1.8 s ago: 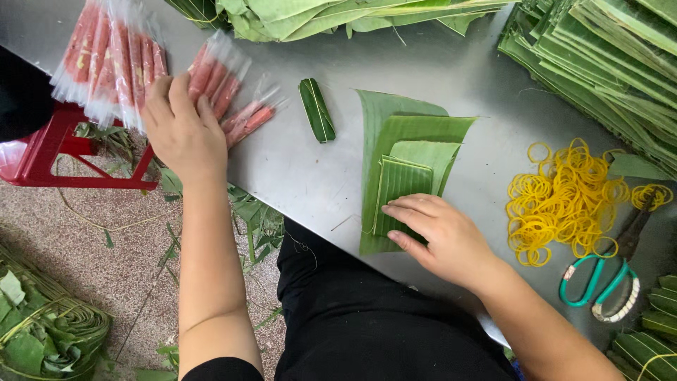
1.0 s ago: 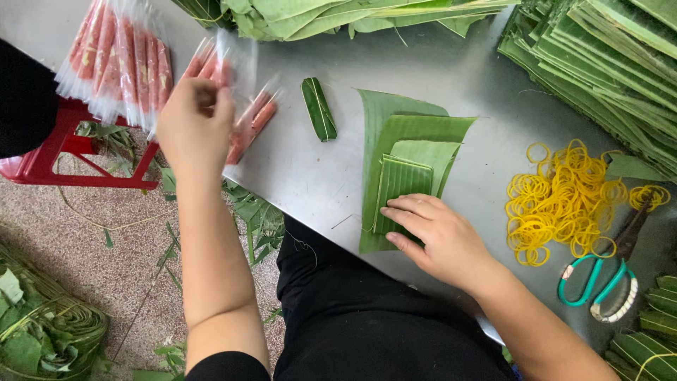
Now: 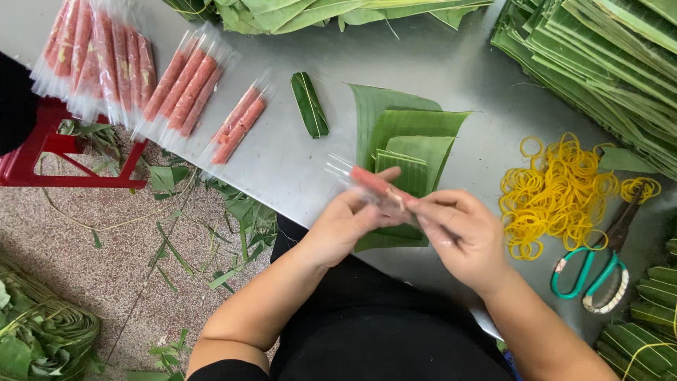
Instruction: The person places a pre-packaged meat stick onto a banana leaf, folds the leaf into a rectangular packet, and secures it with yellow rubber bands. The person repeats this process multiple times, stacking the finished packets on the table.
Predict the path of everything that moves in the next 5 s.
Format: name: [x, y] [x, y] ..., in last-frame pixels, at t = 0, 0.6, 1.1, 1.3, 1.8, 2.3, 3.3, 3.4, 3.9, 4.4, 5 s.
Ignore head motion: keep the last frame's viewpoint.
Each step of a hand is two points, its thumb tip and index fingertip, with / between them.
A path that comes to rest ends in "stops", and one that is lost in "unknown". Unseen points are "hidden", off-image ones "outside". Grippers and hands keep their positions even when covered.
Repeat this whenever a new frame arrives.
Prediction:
plastic-wrapped pink meat stick: [385, 189] [392, 203] [389, 213] [400, 210] [397, 207] hidden hidden hidden hidden hidden hidden
layered banana leaf wrapper: [411, 161] [411, 161] [411, 161] [411, 161] [416, 168] [413, 171] [409, 181] [409, 176] [405, 178] [422, 174] [409, 168]
left hand: [377, 208]/[400, 190] [374, 203]/[388, 203] [378, 208]/[389, 199] [363, 198]/[378, 203] [389, 217]/[383, 203] [395, 214]/[397, 195] [362, 254]/[370, 240] [362, 258]/[376, 242] [373, 254]/[388, 240] [394, 196]/[390, 182] [387, 196]/[380, 180]
right hand: [423, 219]/[415, 203] [416, 223]/[419, 198] [420, 232]/[414, 230] [430, 218]/[429, 234] [413, 223]/[417, 209] [413, 214]/[420, 200] [408, 218]/[402, 197] [409, 212]/[403, 191] [407, 227]/[399, 206] [405, 229]/[406, 207] [404, 204]/[406, 184]

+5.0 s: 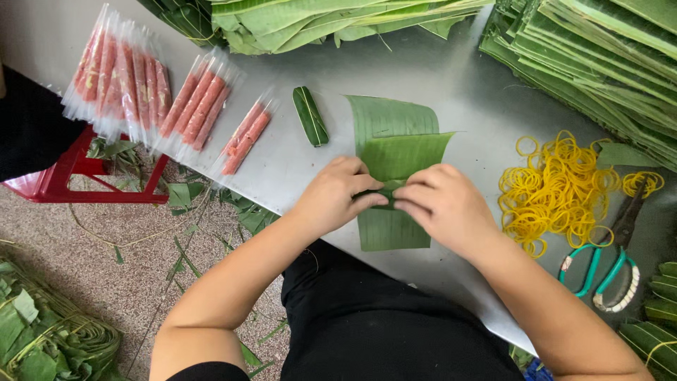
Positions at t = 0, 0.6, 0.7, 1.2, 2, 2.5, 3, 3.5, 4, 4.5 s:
layered banana leaf wrapper: [394, 175] [388, 157] [387, 154] [385, 206] [398, 212] [408, 243] [408, 242] [402, 237] [405, 258] [402, 243]
left hand: [382, 203]/[375, 188] [380, 181]/[380, 145] [377, 177]/[381, 142] [391, 214]/[396, 170] [393, 253]/[397, 171] [398, 247]/[417, 202] [388, 242]/[418, 229] [393, 271]/[411, 204] [399, 286]/[401, 210] [405, 285]/[398, 197]
right hand: [399, 210]/[400, 191] [403, 181]/[394, 152] [398, 175]/[394, 143] [396, 203]/[383, 172] [402, 249]/[395, 200] [393, 252]/[392, 223] [383, 252]/[386, 226] [418, 222]/[402, 213] [414, 228]/[399, 223] [507, 157]/[518, 154]

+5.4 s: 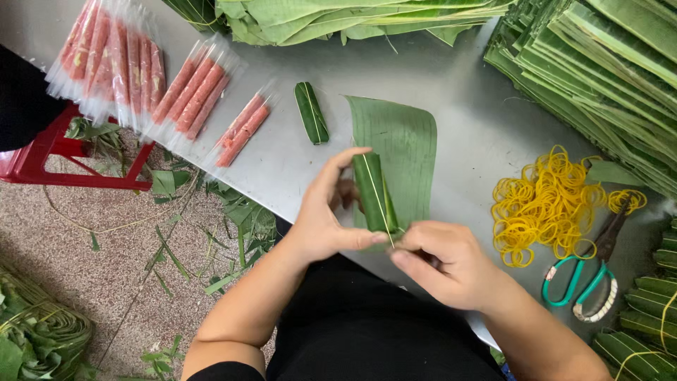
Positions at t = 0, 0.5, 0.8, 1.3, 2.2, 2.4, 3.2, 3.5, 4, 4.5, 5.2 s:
layered banana leaf wrapper: [376, 195] [335, 163] [381, 231] [402, 222] [280, 121] [273, 130] stops
yellow rubber band: [381, 210] [370, 206] [411, 202] [413, 244] [282, 111] hidden hidden hidden [272, 128] stops
large glossy banana leaf: hidden hidden hidden hidden hidden hidden [399, 34] [389, 64] [417, 55] [439, 85] [467, 97]
bunch of torn banana leaf pieces: hidden hidden hidden hidden hidden hidden [290, 117] [251, 123] [331, 135] [346, 136] [151, 125]
left hand: [383, 237]/[367, 150] [338, 191]/[352, 149] [406, 250]/[358, 209] [408, 273]/[401, 175] [304, 166]/[283, 123] [280, 138]/[261, 104] [252, 121]/[280, 105] [204, 126]/[221, 102] [335, 146]/[351, 136] [325, 137]/[352, 130] [166, 109]/[187, 83]
right hand: [400, 259]/[402, 257] [411, 287]/[405, 275] [414, 210]/[405, 168] [422, 245]/[394, 198] unknown

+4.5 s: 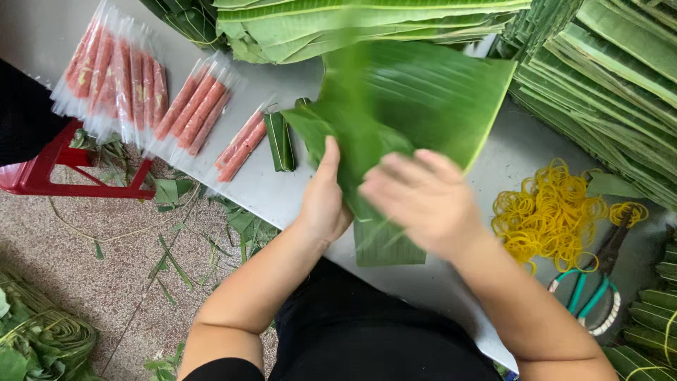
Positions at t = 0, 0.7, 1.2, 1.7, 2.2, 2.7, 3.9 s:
large glossy banana leaf: [439, 101] [466, 112] [436, 74] [401, 30] stops
bunch of torn banana leaf pieces: [349, 148] [161, 141] [359, 145] [342, 138] [390, 197] [366, 161] [423, 182]
rectangular glossy banana leaf piece: hidden hidden hidden [470, 135] [420, 123] [400, 188] [441, 142]
left hand: [328, 150]/[355, 142] [176, 126]/[196, 100] [370, 163]/[378, 147] [369, 143]/[380, 145] [409, 159]/[420, 151] [379, 144]/[394, 148] [401, 212]/[417, 187]
right hand: [397, 196]/[370, 185] [504, 134]/[501, 123] unknown

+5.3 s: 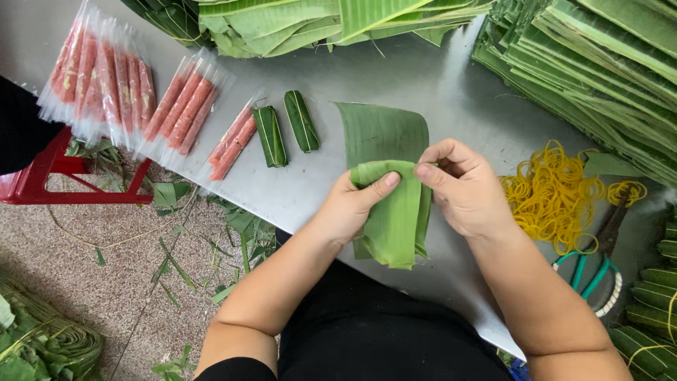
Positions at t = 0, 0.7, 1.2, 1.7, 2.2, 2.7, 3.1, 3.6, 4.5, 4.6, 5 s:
bunch of torn banana leaf pieces: [391, 210] [388, 259] [387, 196] [391, 173] [390, 182] [390, 182] [393, 182] [392, 177] [391, 176] [388, 170] [383, 170]
plastic-wrapped pink meat stick: [234, 148] [234, 148] [234, 148] [245, 127] [322, 198] [389, 208] [391, 203] [391, 200] hidden hidden hidden
plastic-wrapped pink meat stick: [231, 135] [231, 135] [231, 135] [237, 119] [224, 133] stops
left hand: [392, 175]/[406, 169] [403, 239]/[408, 233] [351, 197]/[353, 177] [250, 144]/[235, 138] [326, 198]/[323, 169] [358, 205]/[357, 211] [367, 226]/[374, 205] [373, 221]/[381, 201] [380, 205]/[377, 190] [380, 196]/[377, 181] [373, 259]/[389, 238]
right hand: [426, 167]/[428, 161] [380, 240]/[397, 219] [404, 203]/[400, 188] [389, 220]/[366, 202] [382, 227]/[376, 190] [416, 208]/[425, 221] [410, 222]/[410, 206] [409, 220]/[403, 196] [397, 202]/[399, 184] [398, 196]/[399, 179] [403, 197]/[394, 176]

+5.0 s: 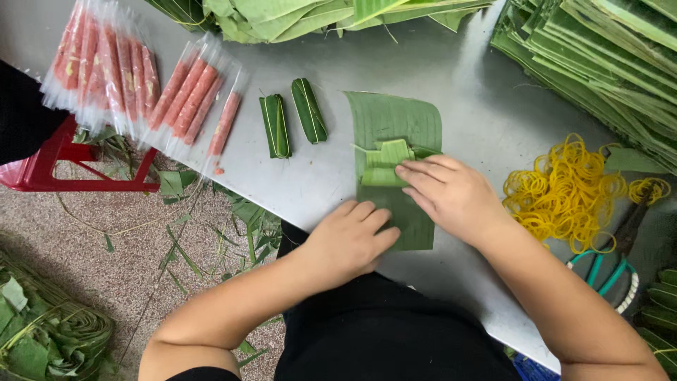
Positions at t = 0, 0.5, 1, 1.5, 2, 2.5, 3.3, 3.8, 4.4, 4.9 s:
wide dull-green banana leaf wrapper: [400, 201] [393, 152] [396, 147] [394, 134] [386, 120] [381, 186] [389, 213] [376, 235] [385, 236] [376, 202]
left hand: [375, 256]/[393, 235] [392, 199]/[396, 174] [389, 202]/[393, 182] [385, 174]/[385, 160] [380, 149]/[380, 116] [391, 192]/[392, 157] [384, 248]/[386, 154] [380, 228]/[409, 188] [374, 228]/[412, 216] [379, 245]/[381, 161]
right hand: [408, 192]/[399, 171] [411, 200]/[411, 179] [405, 206]/[402, 180] [403, 182]/[396, 161] [400, 150]/[395, 124] [406, 172]/[391, 139] [399, 246]/[394, 179] [382, 243]/[374, 204] [370, 243]/[371, 212] [488, 238]/[592, 191]

